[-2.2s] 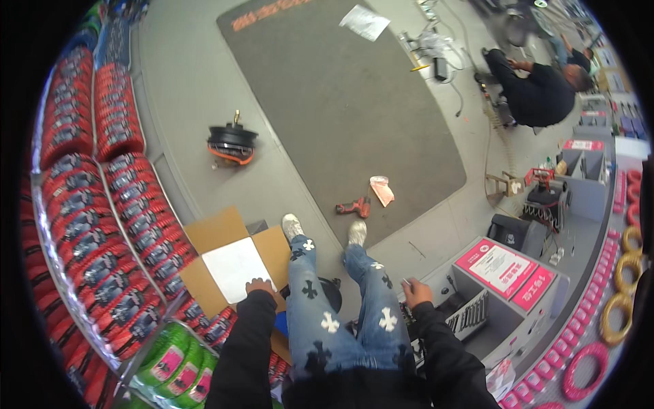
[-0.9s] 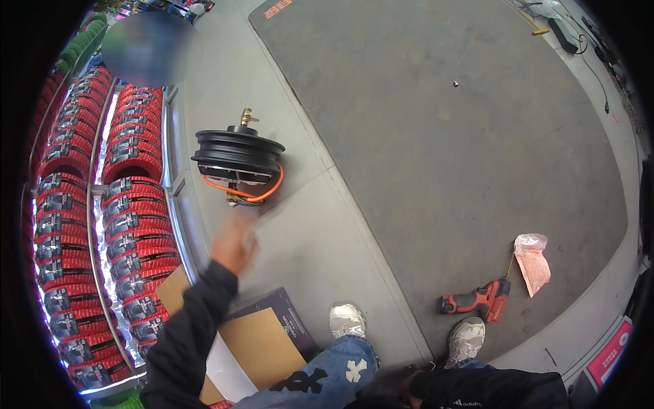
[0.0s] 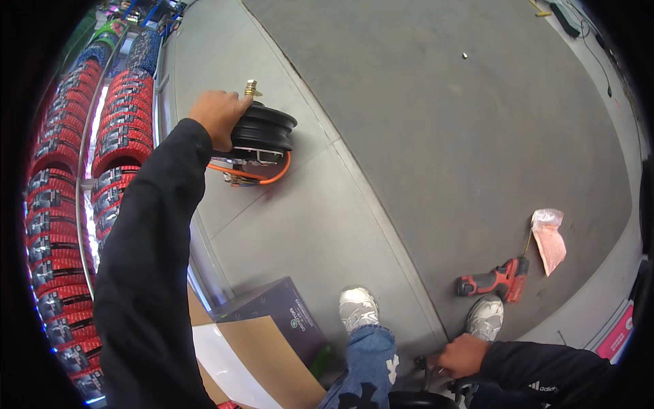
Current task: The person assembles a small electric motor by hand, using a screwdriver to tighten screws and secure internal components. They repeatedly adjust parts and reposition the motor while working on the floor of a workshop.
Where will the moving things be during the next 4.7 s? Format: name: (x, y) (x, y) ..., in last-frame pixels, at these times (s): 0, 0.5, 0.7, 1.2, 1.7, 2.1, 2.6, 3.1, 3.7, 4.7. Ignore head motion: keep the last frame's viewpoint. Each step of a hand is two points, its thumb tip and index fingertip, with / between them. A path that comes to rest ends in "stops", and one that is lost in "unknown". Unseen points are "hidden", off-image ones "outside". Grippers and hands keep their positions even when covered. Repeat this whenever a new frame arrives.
black hub motor with orange cable: (252, 138) (255, 174) (253, 177) (230, 168) (232, 164) (238, 175) (278, 223) (272, 223) (280, 220) (290, 215)
thicker silver hex key: (435, 370) (438, 346) (429, 332) (347, 233) (283, 228) hidden hidden hidden (373, 187) (347, 179)
left hand: (224, 134)/(241, 105) (240, 196)/(225, 163) (237, 194)/(218, 161) (202, 176)/(189, 152) (201, 172)/(189, 149) (206, 189)/(195, 164) (239, 264)/(212, 214) (236, 260)/(206, 210) (248, 259)/(219, 196) (307, 226)/(293, 192)
right hand: (443, 376)/(434, 366) (440, 353)/(437, 345) (432, 339)/(428, 334) (341, 219)/(346, 233) (260, 166)/(257, 185) (261, 193)/(264, 207) (319, 239)/(323, 239) (359, 236)/(368, 236) (387, 164)/(370, 191) (347, 154)/(340, 182)

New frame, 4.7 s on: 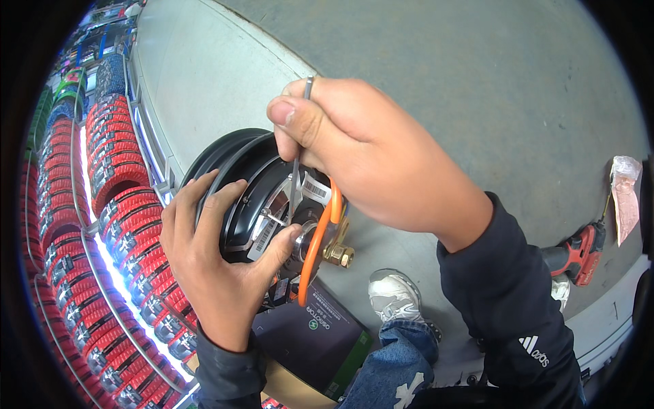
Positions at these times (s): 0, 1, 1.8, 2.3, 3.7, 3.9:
thicker silver hex key: (299, 151) (286, 147) (290, 141) (325, 254) (316, 233) (319, 232)
left hand: (280, 230)/(236, 191) (283, 226)/(236, 189) (273, 225)/(237, 189) (238, 291)/(214, 210) (237, 229)/(203, 190) (239, 231)/(204, 190)
right hand: (276, 104)/(294, 157) (252, 109)/(284, 158) (258, 92)/(278, 142) (266, 222)/(315, 255) (337, 240)/(303, 251) (334, 243)/(302, 256)

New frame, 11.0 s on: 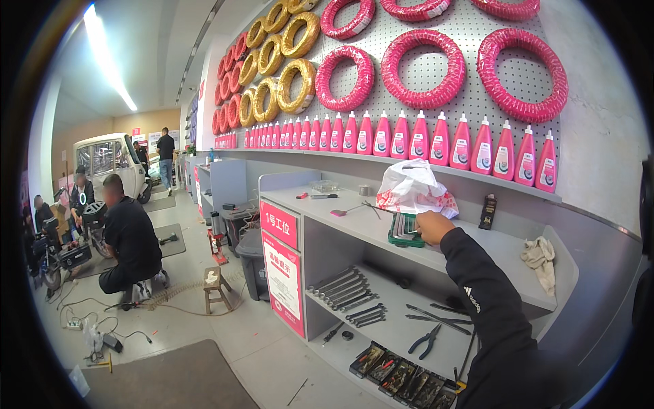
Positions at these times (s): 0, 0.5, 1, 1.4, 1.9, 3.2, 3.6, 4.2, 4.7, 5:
thin silver hex key: (414, 225) (418, 210) hidden hidden hidden hidden hidden hidden hidden hidden
right hand: (421, 233)/(419, 230) (421, 218)/(420, 214) (454, 171)/(455, 164) (341, 195)/(343, 198) unknown

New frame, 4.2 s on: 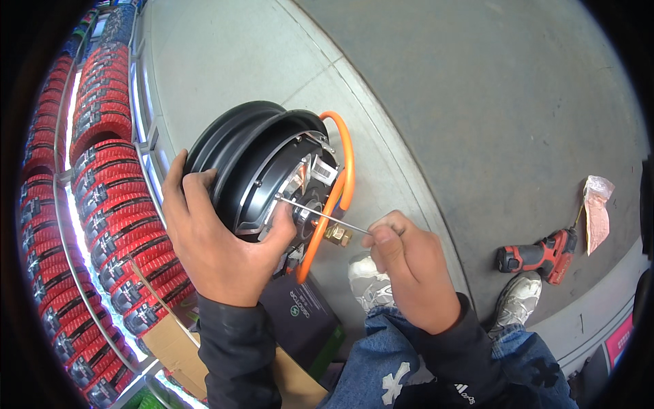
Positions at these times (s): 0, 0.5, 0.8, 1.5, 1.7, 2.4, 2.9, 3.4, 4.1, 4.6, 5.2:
thin silver hex key: (332, 219) (335, 217) (337, 205) (331, 212) (322, 208) (334, 214) (326, 212) (323, 207) (305, 196) (297, 194) (295, 194)
left hand: (265, 205)/(212, 175) (266, 203)/(213, 172) (266, 202)/(212, 172) (274, 217)/(252, 160) (274, 219)/(252, 162) (289, 200)/(288, 196) (289, 196)/(291, 188) (283, 211)/(284, 173) (288, 210)/(283, 173) (288, 207)/(279, 171) (287, 210)/(275, 174)
right hand: (371, 226)/(369, 244) (361, 245)/(366, 241) (367, 220)/(368, 212) (362, 234)/(342, 211) (363, 233)/(340, 202) (368, 223)/(349, 235) (340, 218)/(350, 239) (346, 211)/(362, 207) (328, 201)/(341, 207) (325, 199)/(333, 202) (313, 206)/(330, 203)

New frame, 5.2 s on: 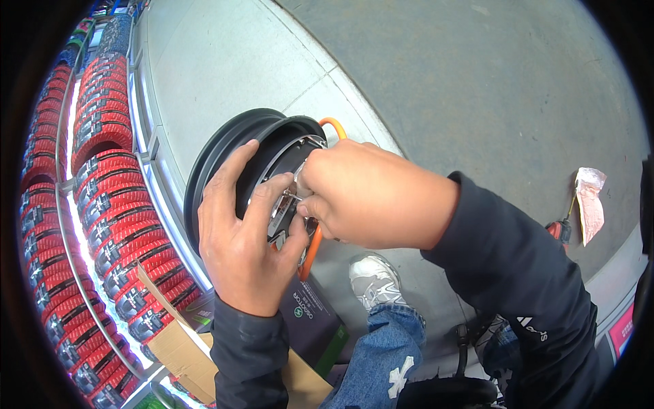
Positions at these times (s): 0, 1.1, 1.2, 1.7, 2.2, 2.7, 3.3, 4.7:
black hub motor with orange cable: (262, 189) (262, 189) (262, 188) (263, 188) (263, 189) (265, 187) (274, 183) (277, 182)
thin silver hex key: (296, 197) (351, 223) (354, 222) (346, 226) (348, 224) (309, 198) (366, 165) (367, 167)
left hand: (289, 213)/(278, 179) (271, 205)/(279, 185) (272, 206)/(279, 185) (277, 202)/(283, 183) (278, 202)/(282, 183) (277, 201)/(282, 183) (286, 191)/(284, 183) (275, 239)/(279, 250)
right hand: (313, 208)/(329, 205) (321, 202)/(325, 200) (319, 203)/(325, 198) (319, 202)/(323, 200) (312, 204)/(316, 204) (319, 210)/(323, 190) (346, 167)/(341, 156) (349, 158)/(349, 151)

